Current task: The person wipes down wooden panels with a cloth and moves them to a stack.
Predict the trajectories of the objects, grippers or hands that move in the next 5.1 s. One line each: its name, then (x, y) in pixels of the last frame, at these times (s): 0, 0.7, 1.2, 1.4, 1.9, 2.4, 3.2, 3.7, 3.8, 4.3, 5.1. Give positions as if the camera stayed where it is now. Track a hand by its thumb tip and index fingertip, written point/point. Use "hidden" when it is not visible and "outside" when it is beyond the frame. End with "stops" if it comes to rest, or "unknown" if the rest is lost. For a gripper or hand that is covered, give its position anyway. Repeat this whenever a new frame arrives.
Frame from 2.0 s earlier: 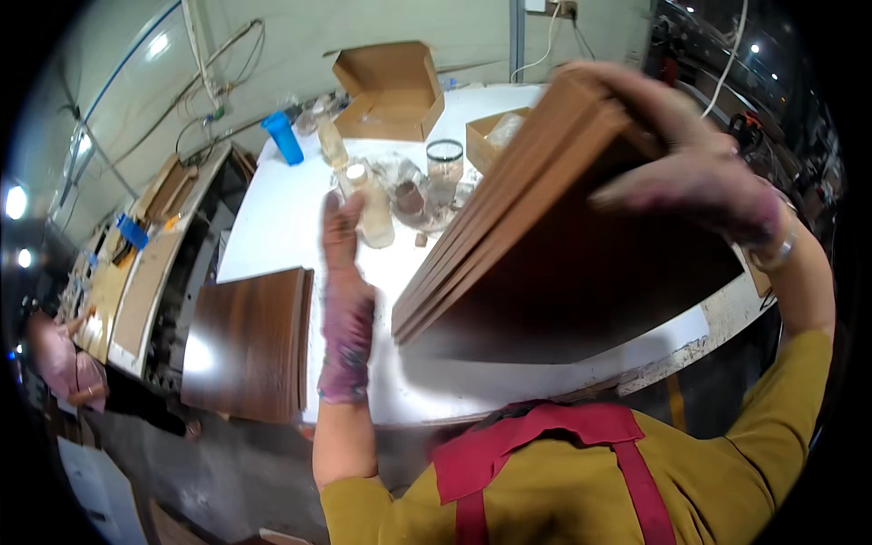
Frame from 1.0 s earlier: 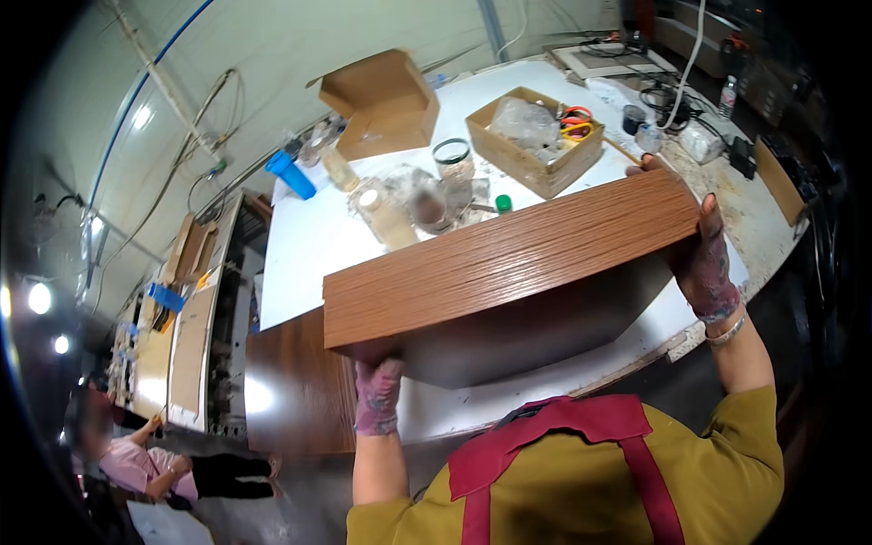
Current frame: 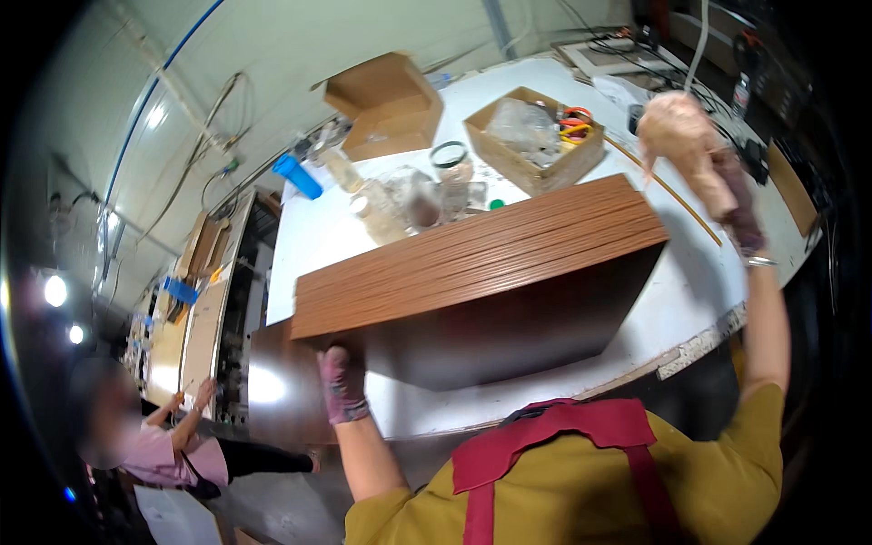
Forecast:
stack of brown wooden panels: (480, 289) (454, 320) (464, 312) (455, 326) (451, 340) (477, 306) (490, 293) (509, 279) (503, 278) (495, 276) (517, 293)
peach cloth: (681, 143) (459, 215) (555, 184) (356, 248) (327, 252) (571, 178) (597, 195) (760, 224) (740, 139) (672, 158) (565, 182)
left hand: (335, 344)/(332, 319) (387, 322)/(355, 264) (402, 315)/(360, 261) (388, 307)/(352, 264) (383, 308)/(350, 263) (412, 304)/(383, 256) (353, 319)/(353, 288) (351, 304)/(349, 268) (345, 315)/(344, 283) (344, 314)/(334, 264) (429, 311)/(406, 209)
right hand: (715, 171)/(704, 151) (470, 232)/(448, 173) (557, 201)/(543, 152) (366, 280)/(361, 228) (348, 267)/(317, 228) (577, 186)/(567, 136) (625, 228)/(616, 192) (748, 199)/(758, 182) (730, 144)/(729, 126) (699, 153)/(684, 153) (585, 179)/(556, 166)

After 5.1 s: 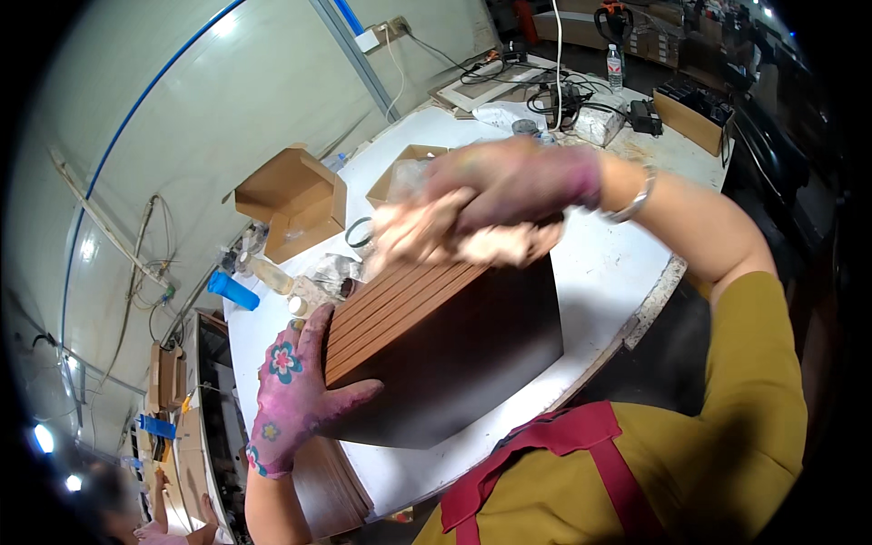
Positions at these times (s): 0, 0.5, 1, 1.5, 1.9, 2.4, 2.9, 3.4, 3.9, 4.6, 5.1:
stack of brown wooden panels: (443, 341) (444, 339) (418, 348) (350, 387) (405, 377) (389, 394) (378, 394) (385, 410) (389, 398) (425, 375) (432, 346)
peach cloth: (439, 234) (464, 205) (497, 198) (535, 180) (542, 257) (558, 286) (563, 285) (559, 289) (563, 272) (541, 227) (546, 229)
left hand: (374, 384)/(323, 306) (366, 387)/(318, 306) (349, 398)/(303, 317) (324, 423)/(268, 337) (310, 438)/(257, 349) (294, 459)/(237, 378) (285, 460)/(227, 383) (306, 449)/(236, 381) (331, 435)/(249, 373) (380, 428)/(297, 350) (355, 432)/(272, 350)
right hand: (453, 226)/(429, 224) (481, 212)/(473, 207) (513, 264)/(508, 228) (512, 252)/(498, 206) (519, 268)/(504, 273) (547, 310)/(534, 289) (549, 322)/(540, 298) (546, 327)/(535, 310) (539, 313)/(523, 299) (529, 288)/(509, 248) (530, 342)/(506, 257)

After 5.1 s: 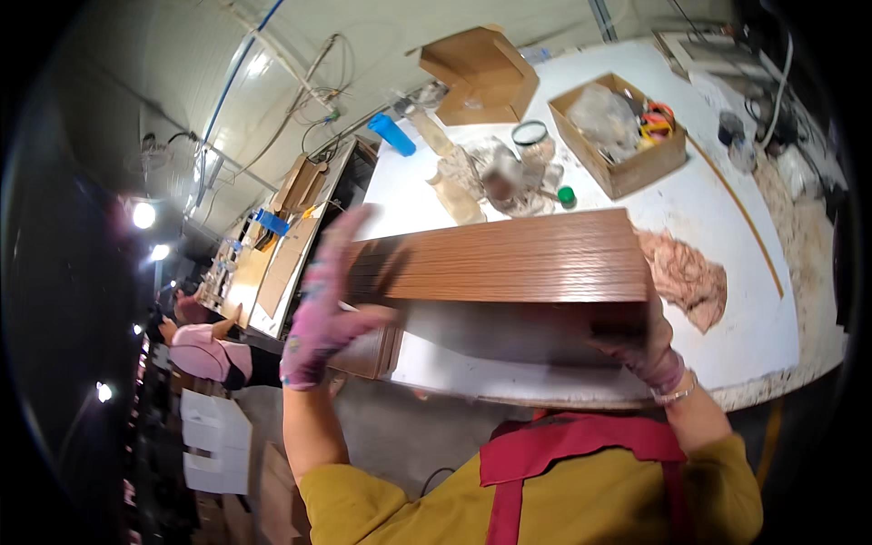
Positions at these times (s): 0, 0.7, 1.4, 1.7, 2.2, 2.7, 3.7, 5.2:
stack of brown wooden panels: (504, 283) (602, 255) (465, 288) (461, 288) (498, 291) (523, 290) (608, 448) hidden
left hand: (383, 318)/(358, 218) (505, 302)/(516, 286) (423, 301)/(412, 260) (414, 309)/(408, 276) (394, 312)/(396, 290) (385, 297)/(395, 280) (533, 333)/(551, 317) unknown
right hand: (587, 343)/(625, 247) (725, 286)/(740, 217) (442, 310)/(433, 213) (548, 325)/(541, 212) (685, 268)/(650, 204) (658, 330)/(655, 289) (639, 511)/(647, 479) outside

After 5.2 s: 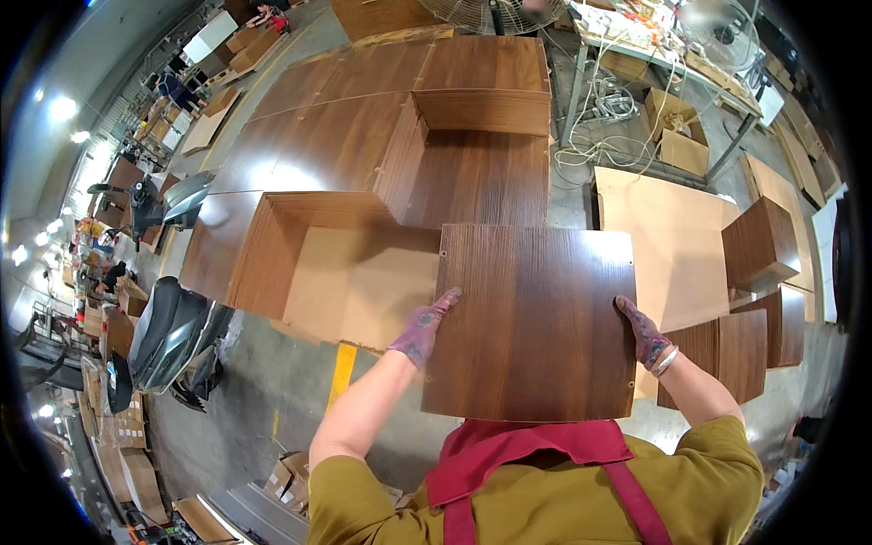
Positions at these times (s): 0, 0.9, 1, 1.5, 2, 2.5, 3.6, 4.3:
stack of brown wooden panels: (534, 322) (518, 174) (517, 173) (476, 131) (466, 149) (471, 146) (523, 152) (527, 138)
left hand: (451, 299)/(461, 298) (428, 252)/(431, 263) (431, 265)/(436, 276) (447, 222)/(460, 229) (432, 206)/(438, 211) (408, 258)/(430, 258) (449, 255)/(434, 244) (458, 228)/(454, 231)
right hand: (620, 300)/(609, 305) (594, 213)/(586, 221) (592, 213)/(585, 221) (561, 183)/(557, 190) (550, 171)/(545, 180) (573, 171)/(553, 182) (549, 203)/(549, 199) (531, 205)/(547, 196)

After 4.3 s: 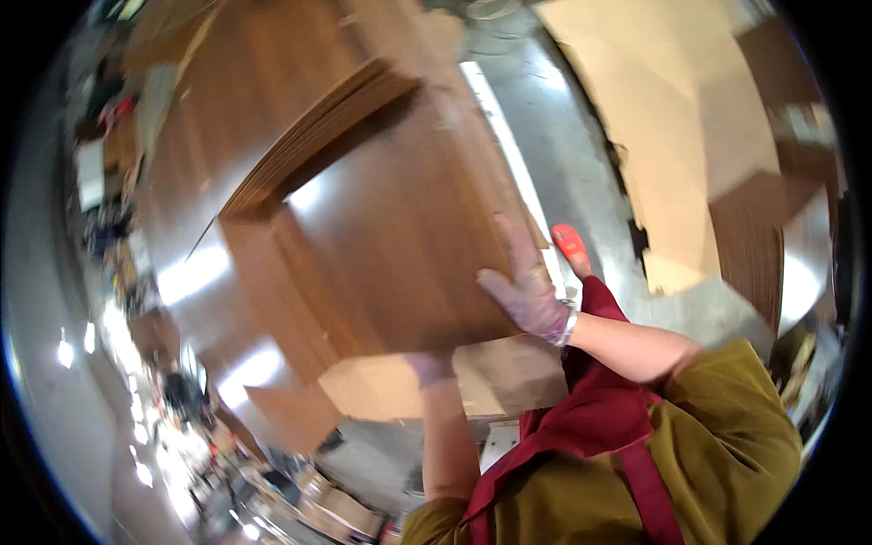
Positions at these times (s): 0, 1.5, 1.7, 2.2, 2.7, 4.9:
stack of brown wooden panels: (402, 238) (435, 501) (435, 501) hidden hidden hidden
peach cloth: hidden outside outside outside outside (567, 540)
single brown wooden panel: hidden hidden hidden (722, 541) (749, 483) (651, 540)
left hand: (412, 311)/(411, 294) (607, 511)/(604, 503) (634, 516)/(630, 509) (720, 519)/(718, 521) (782, 463)/(789, 456) (671, 521)/(671, 505)
right hand: (485, 276)/(503, 220) (554, 508)/(552, 502) (587, 508)/(587, 502) outside/(621, 543) (711, 526)/(711, 518) outside

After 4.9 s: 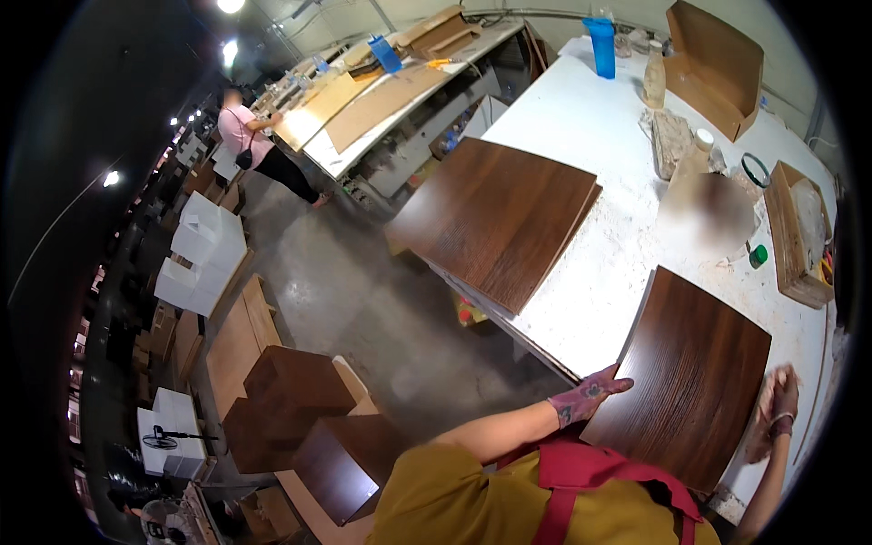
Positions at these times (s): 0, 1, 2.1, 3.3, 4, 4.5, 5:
peach cloth: (766, 413) (741, 343) (712, 354) (716, 350) (716, 351) (716, 345) (718, 342)
right hand: (788, 370)/(787, 361) (742, 319)/(742, 303) (707, 364)/(722, 326) (715, 365)/(730, 341) stops

